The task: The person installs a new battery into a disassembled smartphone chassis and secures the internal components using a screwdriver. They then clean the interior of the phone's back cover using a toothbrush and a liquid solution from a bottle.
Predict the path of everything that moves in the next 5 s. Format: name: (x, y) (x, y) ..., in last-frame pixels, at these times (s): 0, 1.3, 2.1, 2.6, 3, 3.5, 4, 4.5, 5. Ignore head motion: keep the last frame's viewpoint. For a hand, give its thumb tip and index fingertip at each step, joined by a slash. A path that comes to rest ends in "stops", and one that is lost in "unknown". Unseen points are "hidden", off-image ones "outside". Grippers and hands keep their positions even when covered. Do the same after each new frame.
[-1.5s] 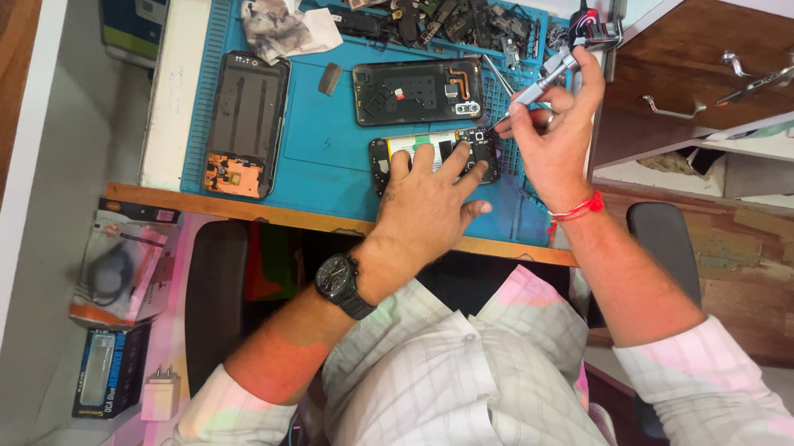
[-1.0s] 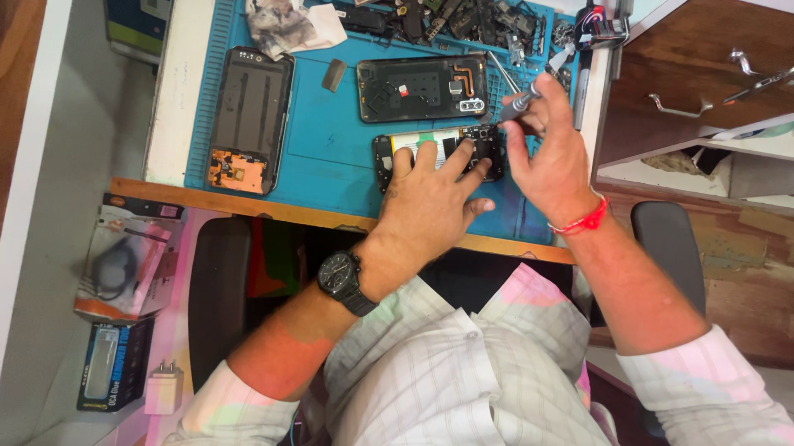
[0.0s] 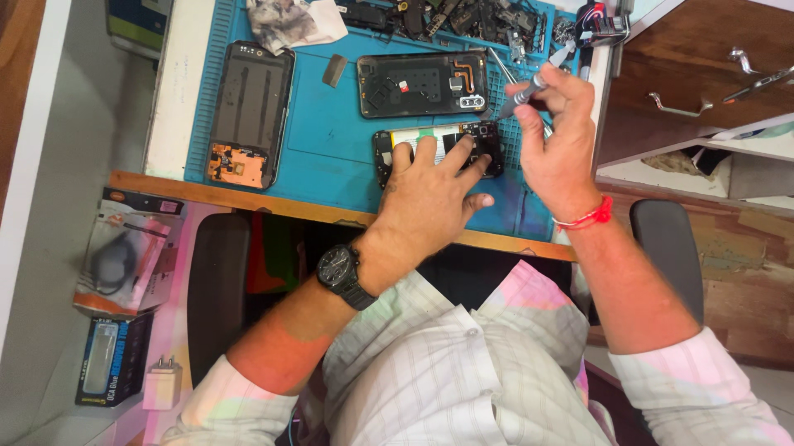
silver-blue precision screwdriver: (524, 95) (474, 46) (517, 112) (517, 114) (514, 117) (491, 134) (496, 131) stops
right hand: (514, 106)/(549, 68) (458, 71)/(507, 5) (499, 127)/(548, 79) (497, 128)/(547, 80) (493, 138)/(548, 83) (492, 146)/(509, 114) (494, 141)/(519, 112) stops

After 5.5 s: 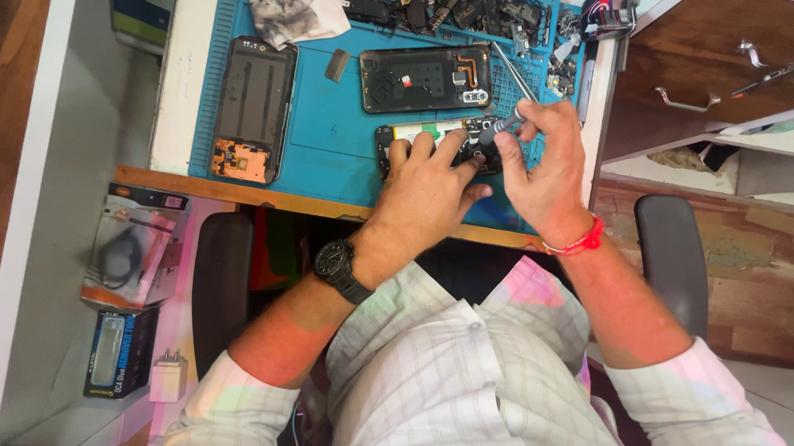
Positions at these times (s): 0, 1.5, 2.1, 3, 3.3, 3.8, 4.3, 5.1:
silver-blue precision screwdriver: (498, 126) (516, 58) (544, 133) (543, 134) (544, 134) (533, 147) (520, 161) (532, 153)
right hand: (498, 133)/(523, 104) (497, 83)/(555, 24) (529, 144)/(578, 101) (529, 147)/(579, 104) (529, 147)/(581, 103) (515, 168)/(561, 124) (518, 166)/(541, 143) (522, 162)/(556, 141)

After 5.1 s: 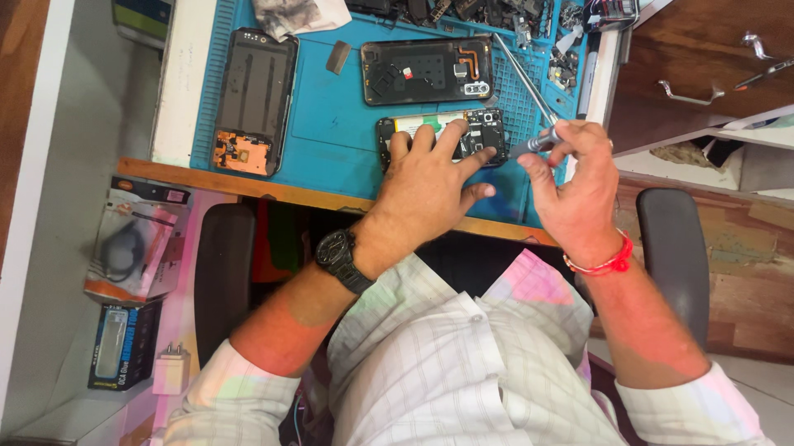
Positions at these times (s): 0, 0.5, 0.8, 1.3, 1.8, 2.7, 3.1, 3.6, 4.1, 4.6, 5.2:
silver-blue precision screwdriver: (533, 145) (532, 143) (529, 144) (528, 145) (528, 144) (505, 61) (476, 43) (523, 105) (530, 113) (524, 82) (521, 81)
left hand: (490, 195)/(490, 155) (490, 194)/(489, 155) (488, 187)/(482, 157) (483, 182)/(476, 155) (477, 180)/(459, 144) (482, 187)/(471, 158) (485, 189)/(474, 157) (475, 192)/(471, 153) stops
right hand: (524, 154)/(557, 132) (524, 153)/(556, 126) (520, 158)/(550, 128) (526, 154)/(554, 128) (524, 156)/(553, 123) (485, 87)/(545, 26) (463, 69)/(513, 12) (509, 117)/(563, 66) (513, 122)/(569, 77) (504, 94)/(563, 50) (502, 92)/(560, 52)

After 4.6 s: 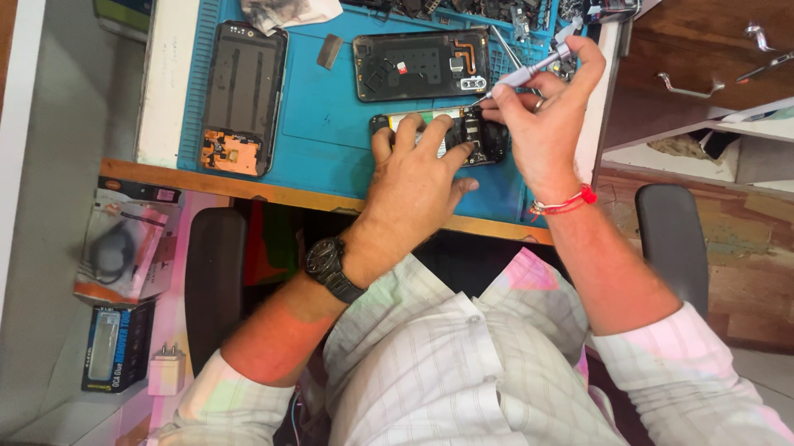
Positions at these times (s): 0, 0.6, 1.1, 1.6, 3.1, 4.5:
silver-blue precision screwdriver: (521, 76) (518, 75) (515, 76) (507, 77) (491, 38) (496, 39)
right hand: (501, 88)/(562, 43) (499, 87)/(558, 45) (496, 91)/(558, 43) (483, 100)/(537, 51) (469, 68)/(523, 2) (480, 61)/outside

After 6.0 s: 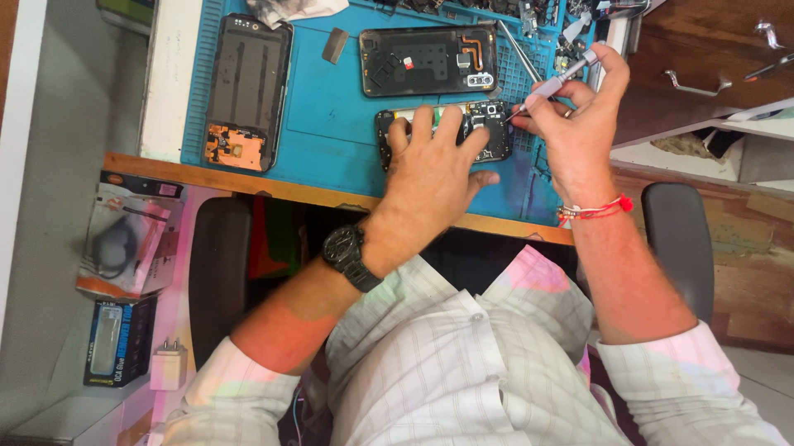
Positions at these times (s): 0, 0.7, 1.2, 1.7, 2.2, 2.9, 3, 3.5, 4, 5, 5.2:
silver-blue precision screwdriver: (551, 87) (549, 88) (533, 102) (536, 100) (541, 95) (536, 97) (535, 96) (534, 94) (472, 11) (546, 64) (545, 63)
left hand: (494, 181)/(485, 134) (494, 178)/(481, 126) (493, 174)/(482, 124) (488, 170)/(479, 124) (486, 165)/(476, 123) (484, 161)/(469, 125) (484, 162)/(469, 125) (488, 170)/(472, 151) (487, 171)/(469, 158) (487, 168)/(477, 149) (487, 168)/(477, 150)
right hand: (534, 99)/(595, 47) (527, 106)/(595, 55) (529, 109)/(555, 81) (523, 110)/(558, 79) (529, 106)/(567, 74) (531, 106)/(563, 76) (531, 107)/(564, 75) (518, 107)/(560, 62) (462, 30)/outside (529, 67)/(588, 26) (527, 67)/(584, 25)

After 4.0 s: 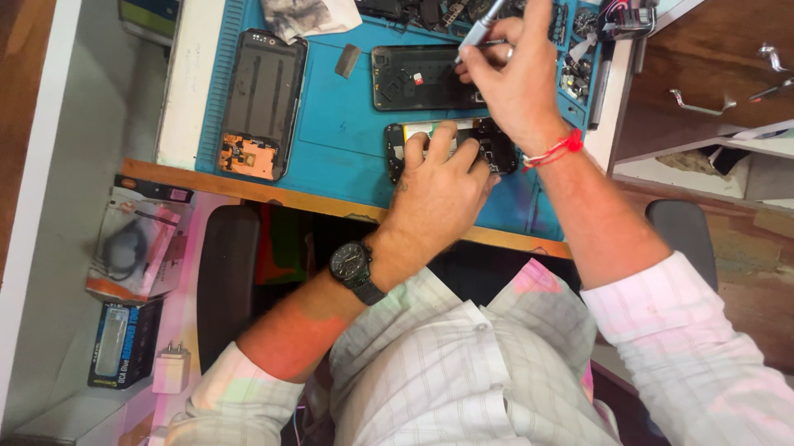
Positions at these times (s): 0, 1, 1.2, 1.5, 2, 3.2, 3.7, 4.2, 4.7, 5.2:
silver-blue precision screwdriver: (479, 30) (550, 80) (549, 80) (550, 81) (548, 82) (534, 90) stops
right hand: (469, 47)/(511, 2) (534, 83)/(591, 45) (532, 83)/(587, 44) (533, 82)/(588, 46) (532, 89)/(591, 49) (530, 99)/(560, 67) (522, 100)/(560, 67) (526, 102)/(562, 71) (525, 101)/(559, 71) (530, 98)/(563, 64)

